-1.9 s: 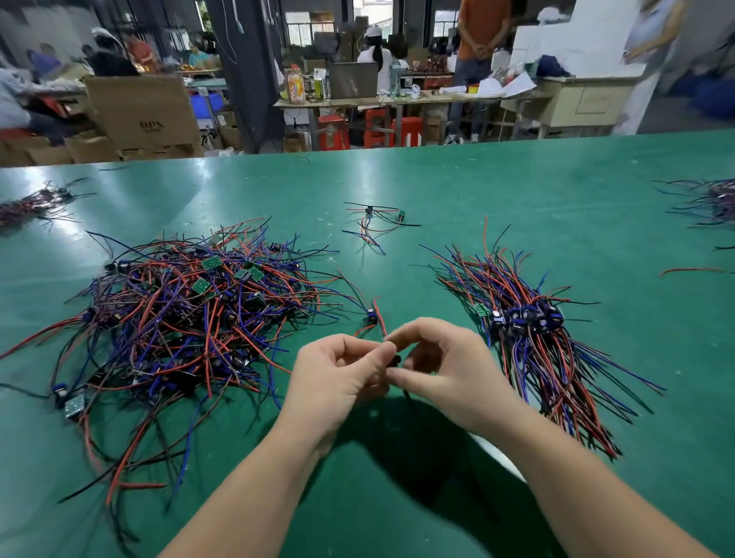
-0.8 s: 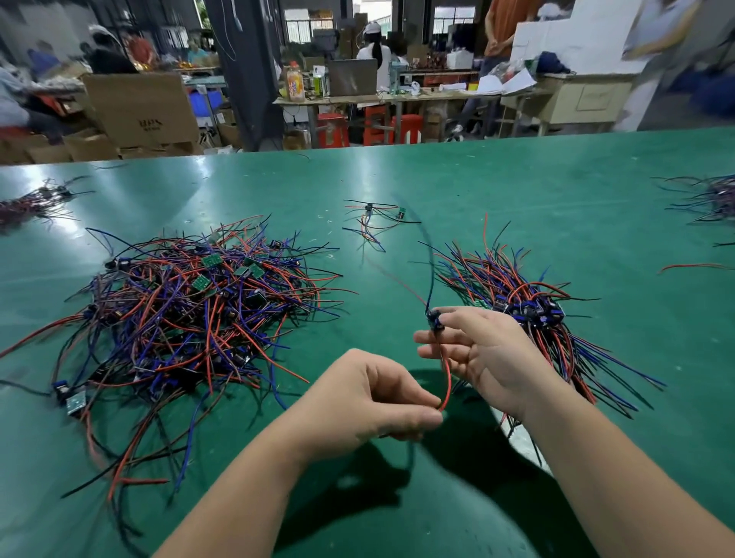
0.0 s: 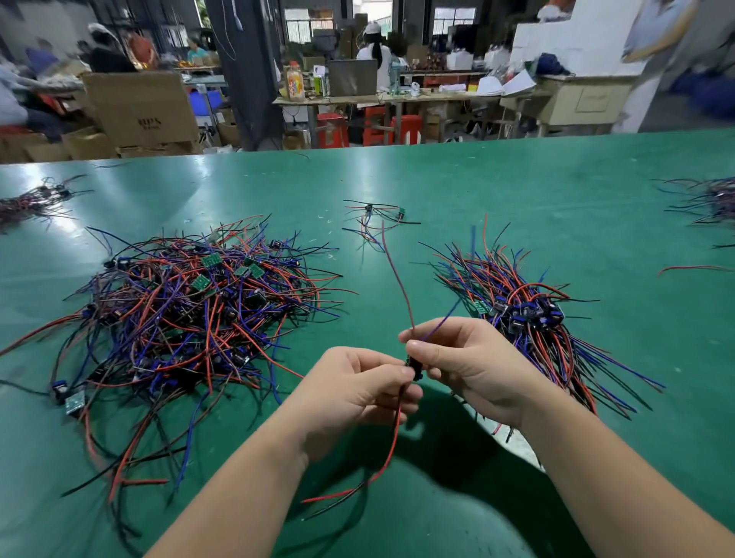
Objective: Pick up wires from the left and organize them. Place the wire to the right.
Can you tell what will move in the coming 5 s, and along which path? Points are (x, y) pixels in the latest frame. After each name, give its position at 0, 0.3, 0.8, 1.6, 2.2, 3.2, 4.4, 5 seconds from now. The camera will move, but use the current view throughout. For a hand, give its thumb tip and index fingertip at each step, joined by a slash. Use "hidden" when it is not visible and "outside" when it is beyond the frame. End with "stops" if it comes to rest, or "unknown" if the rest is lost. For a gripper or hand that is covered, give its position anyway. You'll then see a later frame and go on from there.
small circuit module with colored wires: (413, 368) (416, 388) (434, 441) (405, 333) (414, 362) (397, 359) hidden hidden
left hand: (413, 374)/(420, 385) (426, 379)/(430, 371) (450, 426)/(457, 411) (427, 360)/(399, 352) (424, 368)/(424, 361) (396, 348)/(399, 359) (268, 345)/(266, 323) (345, 305)/(354, 304)
right hand: (408, 354)/(401, 350) (406, 365)/(413, 366) (456, 305)/(464, 301) (416, 326)/(407, 326) (413, 340)/(414, 343) (382, 377)/(382, 340) (448, 330)/(439, 312) (428, 317)/(416, 314)

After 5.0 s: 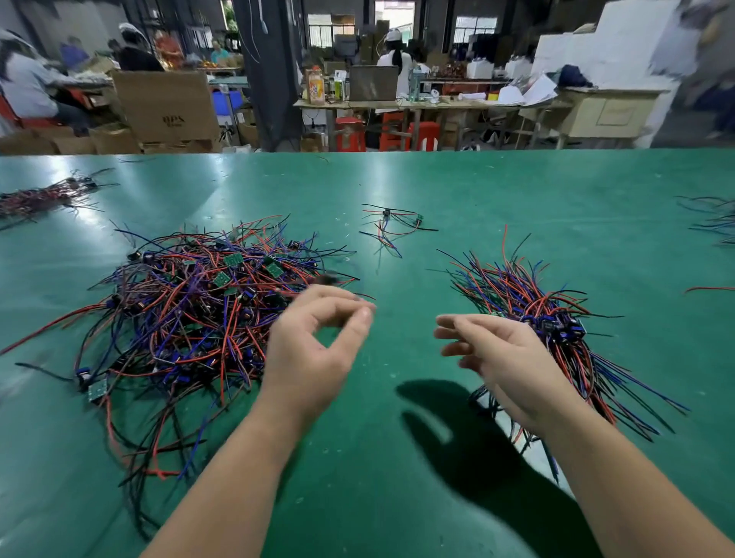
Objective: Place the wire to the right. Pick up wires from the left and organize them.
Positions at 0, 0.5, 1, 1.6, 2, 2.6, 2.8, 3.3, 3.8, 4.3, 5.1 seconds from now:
small circuit module with colored wires: (325, 280) (454, 341) (456, 340) (452, 338) (452, 257) (400, 235) stops
short loose blue wire: hidden (495, 306) (442, 204) (420, 246) stops
small circuit module with colored wires: hidden hidden hidden hidden hidden hidden hidden (282, 292) (323, 311) (427, 304) (436, 375)
left hand: (368, 309)/(377, 308) (422, 365)/(426, 361) (353, 348)/(364, 339) (342, 346)/(367, 339) (346, 348)/(369, 339) (292, 315)/(303, 294) (258, 333)/(249, 311) (276, 275)/(257, 252) (314, 303)/(314, 298) (406, 351)/(415, 347) (441, 361)/(439, 363)
right hand: (448, 325)/(436, 322) (473, 314)/(459, 299) (454, 228)/(469, 186) (451, 335)/(444, 332) (459, 247)/(456, 249) (445, 298)/(434, 288) (439, 361)/(426, 351) (442, 361)/(427, 355) (440, 362)/(423, 355) (451, 322)/(422, 317) (435, 349)/(424, 342)

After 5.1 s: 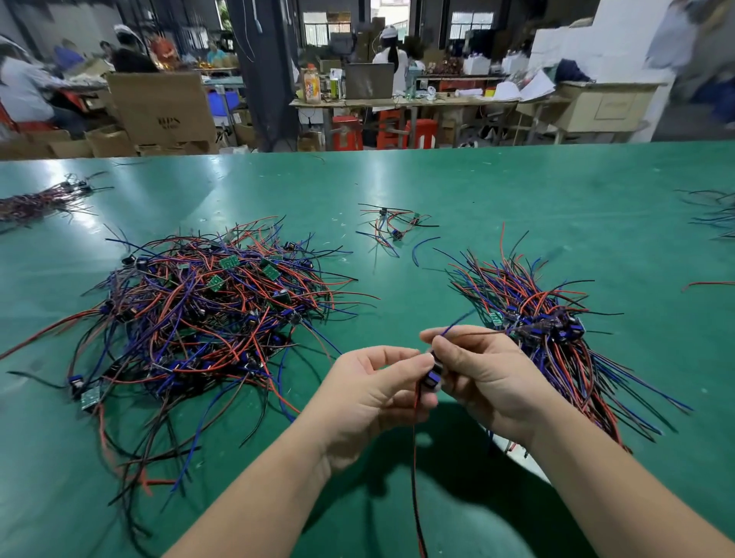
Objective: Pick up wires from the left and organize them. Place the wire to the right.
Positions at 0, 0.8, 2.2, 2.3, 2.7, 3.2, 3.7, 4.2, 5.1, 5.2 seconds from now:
small circuit module with colored wires: (432, 379) (432, 395) (455, 424) (448, 421) (391, 318) (440, 333) (463, 450) (417, 363) (528, 318) (525, 319)
left hand: (437, 364)/(435, 366) (439, 376)/(426, 381) (468, 406)/(488, 416) (459, 399)/(477, 407) (394, 329)/(379, 328) (404, 369)/(427, 347) (477, 447)/(465, 439) (417, 354)/(412, 360) (351, 344)/(334, 351) (343, 348)/(332, 357)
right hand: (430, 352)/(420, 345) (451, 401)/(435, 382) (485, 306)/(488, 306) (499, 289)/(487, 303) (440, 358)/(415, 333) (446, 328)/(444, 330) (488, 300)/(489, 311) (404, 380)/(410, 361) (553, 321)/(525, 304) (548, 321)/(523, 304)

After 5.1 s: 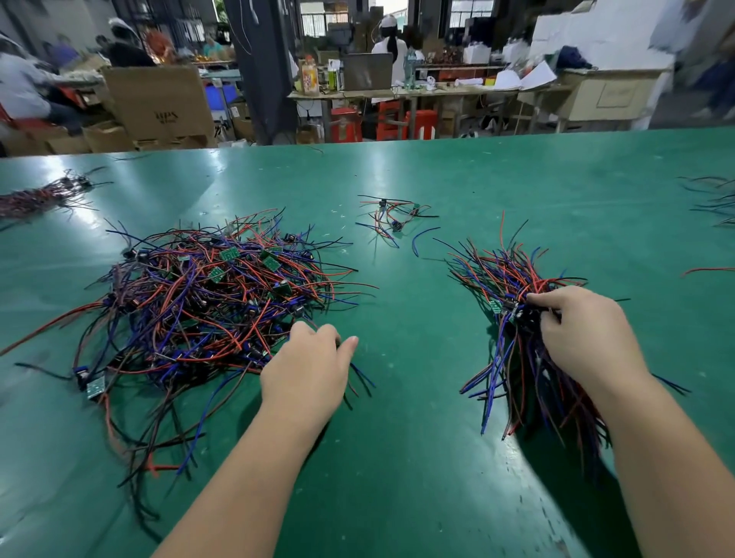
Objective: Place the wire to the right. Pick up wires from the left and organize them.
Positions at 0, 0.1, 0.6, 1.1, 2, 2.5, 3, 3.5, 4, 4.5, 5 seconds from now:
small circuit module with colored wires: hidden hidden (450, 305) (454, 321) (458, 417) (396, 328) (440, 374) (456, 415) (488, 298) (559, 304) hidden
left hand: (352, 332)/(335, 340) (344, 337)/(334, 346) (448, 383)/(448, 373) (476, 400)/(428, 404) (470, 431)/(479, 426) (431, 344)/(400, 330) (450, 363)/(442, 364) (470, 402)/(460, 407) (401, 327)/(401, 337) (289, 334)/(280, 323) (298, 297)/(297, 276)
right hand: (553, 308)/(526, 291) (548, 308)/(523, 291) (460, 301)/(430, 317) (460, 314)/(448, 308) (482, 294)/(487, 294) (433, 355)/(416, 339) (428, 348)/(434, 359) (522, 277)/(520, 273) (477, 304)/(476, 285) (540, 306)/(543, 287) (511, 310)/(503, 295)

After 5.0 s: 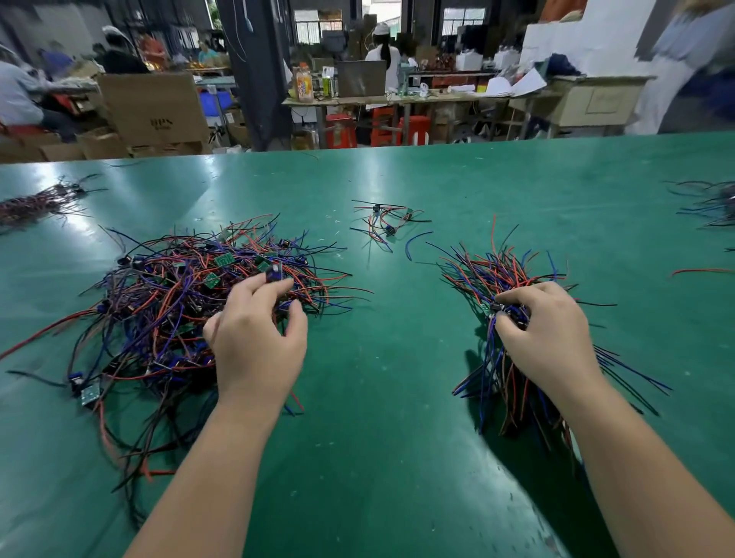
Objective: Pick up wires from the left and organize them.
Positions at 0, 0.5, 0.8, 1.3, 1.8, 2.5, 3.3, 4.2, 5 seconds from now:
small circuit module with colored wires: (276, 274) (427, 309) (430, 317) (439, 339) (431, 372) (462, 423) (374, 318) (449, 431) (422, 322)
left hand: (292, 302)/(290, 282) (396, 349)/(414, 336) (425, 356)/(418, 338) (428, 338)/(441, 345) (439, 371)/(441, 372) (467, 415)/(489, 409) (399, 321)/(360, 327) (467, 426)/(461, 415) (390, 328)/(393, 330)
right hand: (500, 313)/(493, 298) (422, 331)/(411, 326) (448, 305)/(425, 308) (452, 317)/(437, 297) (422, 356)/(419, 353) (479, 289)/(472, 298) (439, 313)/(422, 334) (474, 290)/(472, 295) (421, 337)/(422, 325)

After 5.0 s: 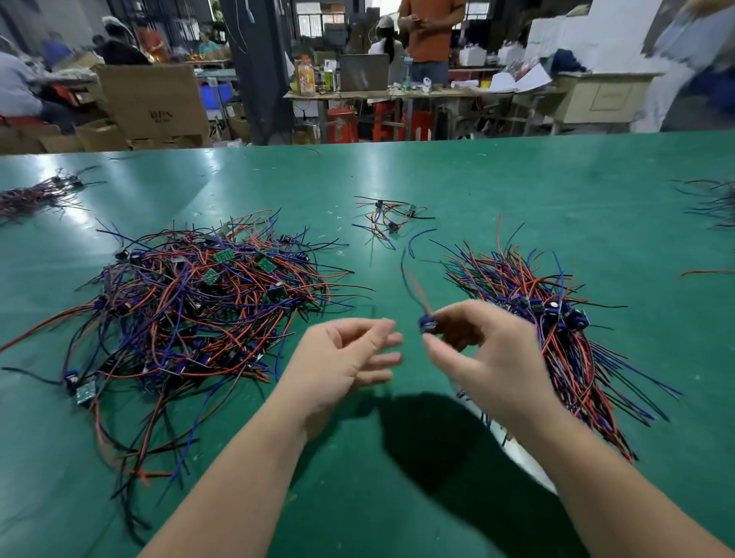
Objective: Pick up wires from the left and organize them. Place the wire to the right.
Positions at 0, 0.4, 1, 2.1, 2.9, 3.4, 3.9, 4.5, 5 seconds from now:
small circuit module with colored wires: (428, 324) (567, 317) (586, 326) stops
small circuit module with colored wires: hidden hidden (404, 402) (439, 359) (442, 391) (431, 403) (391, 334) (442, 378) (448, 405)
left hand: (395, 328)/(397, 330) (276, 329)/(285, 318) (381, 332)/(399, 279) (438, 362)/(447, 372) (454, 401)/(435, 391) (452, 410)/(459, 401) (426, 338)/(386, 336) (448, 374)/(449, 368) (474, 411)/(454, 397)
right hand: (425, 338)/(427, 326) (559, 334)/(562, 321) (394, 384)/(387, 367) (438, 328)/(428, 310) (464, 302)/(472, 303) (524, 270)/(500, 285) (423, 335)/(397, 344) (434, 348)/(445, 356) (459, 311)/(474, 309)

